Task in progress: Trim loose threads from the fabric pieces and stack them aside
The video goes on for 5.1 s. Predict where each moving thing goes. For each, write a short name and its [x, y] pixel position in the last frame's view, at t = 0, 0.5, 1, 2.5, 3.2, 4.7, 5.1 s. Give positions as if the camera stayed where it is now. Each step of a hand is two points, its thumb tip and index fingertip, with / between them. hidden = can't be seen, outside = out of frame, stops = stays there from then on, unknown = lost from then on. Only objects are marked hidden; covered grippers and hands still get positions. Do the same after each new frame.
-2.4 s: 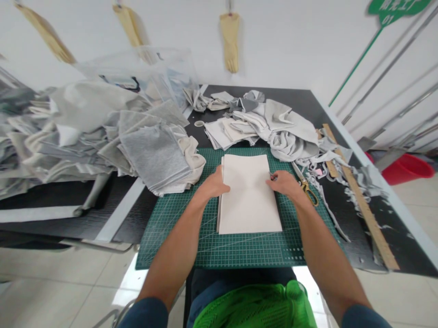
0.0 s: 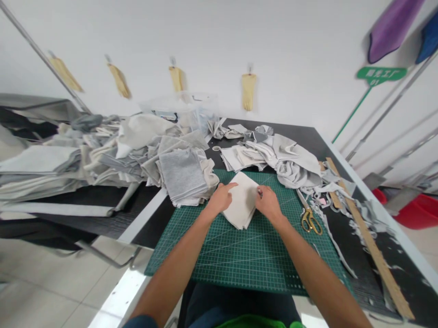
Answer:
cream fabric piece: [242, 200] [208, 174] [204, 161] [215, 164] stops
light gray hemmed fabric piece: [250, 156] [250, 156] [250, 156] [254, 169] [253, 192] [250, 204] [250, 203]
small dark thread snips: [260, 192] [229, 185] [230, 176] [267, 183] [267, 191] [265, 193] [264, 193]
left hand: [230, 196]/[238, 186] [213, 189]/[214, 176] [215, 175]/[212, 168] [254, 190]/[255, 178] [247, 186]/[243, 184] [253, 188]/[255, 191] [251, 191]/[255, 188]
right hand: [257, 196]/[255, 190] [224, 185]/[218, 184] [228, 176]/[226, 173] [268, 178]/[265, 176] [263, 199]/[263, 190] [255, 190]/[257, 195] [253, 192]/[255, 194]

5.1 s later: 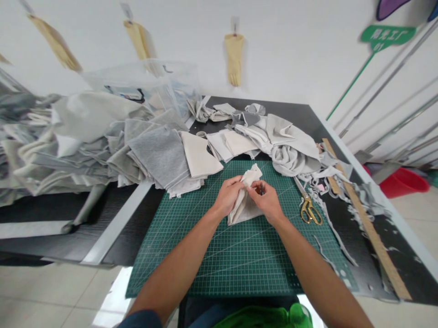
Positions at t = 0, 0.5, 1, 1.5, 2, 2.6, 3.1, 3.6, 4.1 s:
light gray hemmed fabric piece: [244, 199] [248, 195] [246, 205] [246, 207] [245, 211] stops
left hand: [246, 187]/[250, 183] [244, 183]/[236, 182] [252, 185]/[251, 184] [249, 184]/[243, 178] [250, 186]/[247, 183] [249, 182]/[249, 180] [247, 181]/[247, 181] [249, 184]/[251, 184] [250, 185]/[251, 185]
right hand: [249, 188]/[251, 190] [262, 188]/[264, 191] [256, 189]/[254, 176] [256, 186]/[255, 188] [254, 187]/[253, 190] [260, 186]/[260, 176] [253, 189]/[253, 175] [254, 189]/[250, 177] [255, 189]/[248, 180]

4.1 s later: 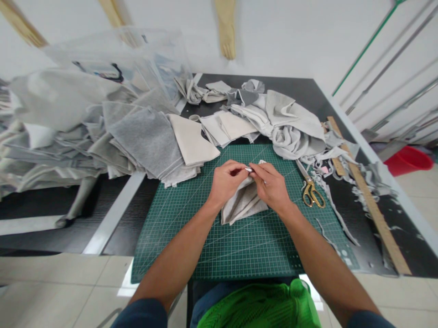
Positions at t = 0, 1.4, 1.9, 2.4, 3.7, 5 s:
small dark thread snips: [257, 174] [258, 175] [264, 174] [259, 177] [275, 168] [260, 179]
left hand: [248, 170]/[249, 170] [247, 171]/[249, 171] [247, 172]/[250, 171] [247, 172]/[249, 171] [234, 163]/[234, 164] [236, 177]/[238, 177]
right hand: [253, 174]/[246, 166] [254, 175]/[247, 169] [259, 172]/[252, 167] [255, 176]/[248, 172] [268, 165]/[266, 164] [246, 185]/[247, 170]

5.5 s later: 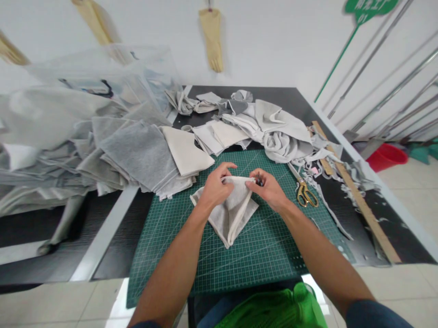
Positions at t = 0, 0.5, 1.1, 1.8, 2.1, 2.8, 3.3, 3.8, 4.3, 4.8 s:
light gray hemmed fabric piece: [230, 209] [232, 208] [235, 210] [239, 212] [239, 211] stops
small dark thread snips: [259, 181] [261, 180] [259, 184] [267, 178] [267, 176] [254, 181] stops
left hand: [231, 185]/[238, 171] [236, 181]/[237, 182] [248, 183]/[245, 179] [247, 184]/[245, 181] [244, 180]/[244, 177] [243, 178]/[243, 175] [243, 178]/[246, 178] stops
right hand: [245, 183]/[251, 182] [247, 182]/[250, 177] [245, 182]/[248, 175] [254, 173]/[253, 176] [258, 169]/[255, 176] [247, 183]/[242, 172] [248, 182]/[243, 173] [248, 181]/[242, 175] stops

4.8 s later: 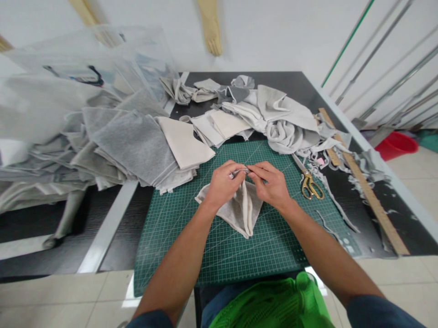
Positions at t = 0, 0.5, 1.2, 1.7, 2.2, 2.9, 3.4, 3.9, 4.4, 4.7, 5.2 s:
small dark thread snips: [257, 175] [257, 175] [257, 175] [257, 174] [269, 167] [262, 171] [260, 172] [256, 173] stops
right hand: [251, 174]/[244, 169] [251, 175]/[244, 169] [251, 174]/[244, 170] [252, 174]/[244, 171] [260, 163]/[257, 159] [248, 173]/[252, 171] [252, 173]/[249, 164] [250, 174]/[246, 164] [250, 173]/[245, 164] [251, 173]/[244, 165] [251, 174]/[243, 167]

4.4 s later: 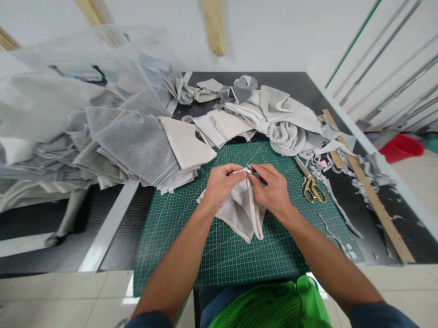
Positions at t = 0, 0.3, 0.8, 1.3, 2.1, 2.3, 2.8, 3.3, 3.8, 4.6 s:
light gray hemmed fabric piece: [241, 205] [241, 206] [242, 206] [242, 206] [243, 200] [245, 196] [240, 191] [237, 188] [248, 184] [181, 150]
small dark thread snips: [258, 176] [258, 176] [257, 177] [263, 175] [271, 166] [272, 160] [282, 159] [272, 175] [279, 172] [217, 134]
left hand: [248, 175]/[246, 172] [249, 175]/[247, 172] [248, 175]/[249, 173] [249, 174]/[246, 174] [244, 187]/[236, 183] [242, 188]/[233, 183] [224, 169]/[222, 168] [218, 178]/[217, 158] [220, 177]/[228, 166] [147, 160]/[135, 144]
right hand: [252, 176]/[247, 166] [253, 176]/[246, 167] [252, 176]/[245, 169] [254, 175]/[253, 168] [256, 172]/[261, 170] [256, 168]/[261, 166] [274, 162]/[275, 165] [265, 178]/[266, 180] [272, 176]/[267, 168] [210, 140]/[211, 130]

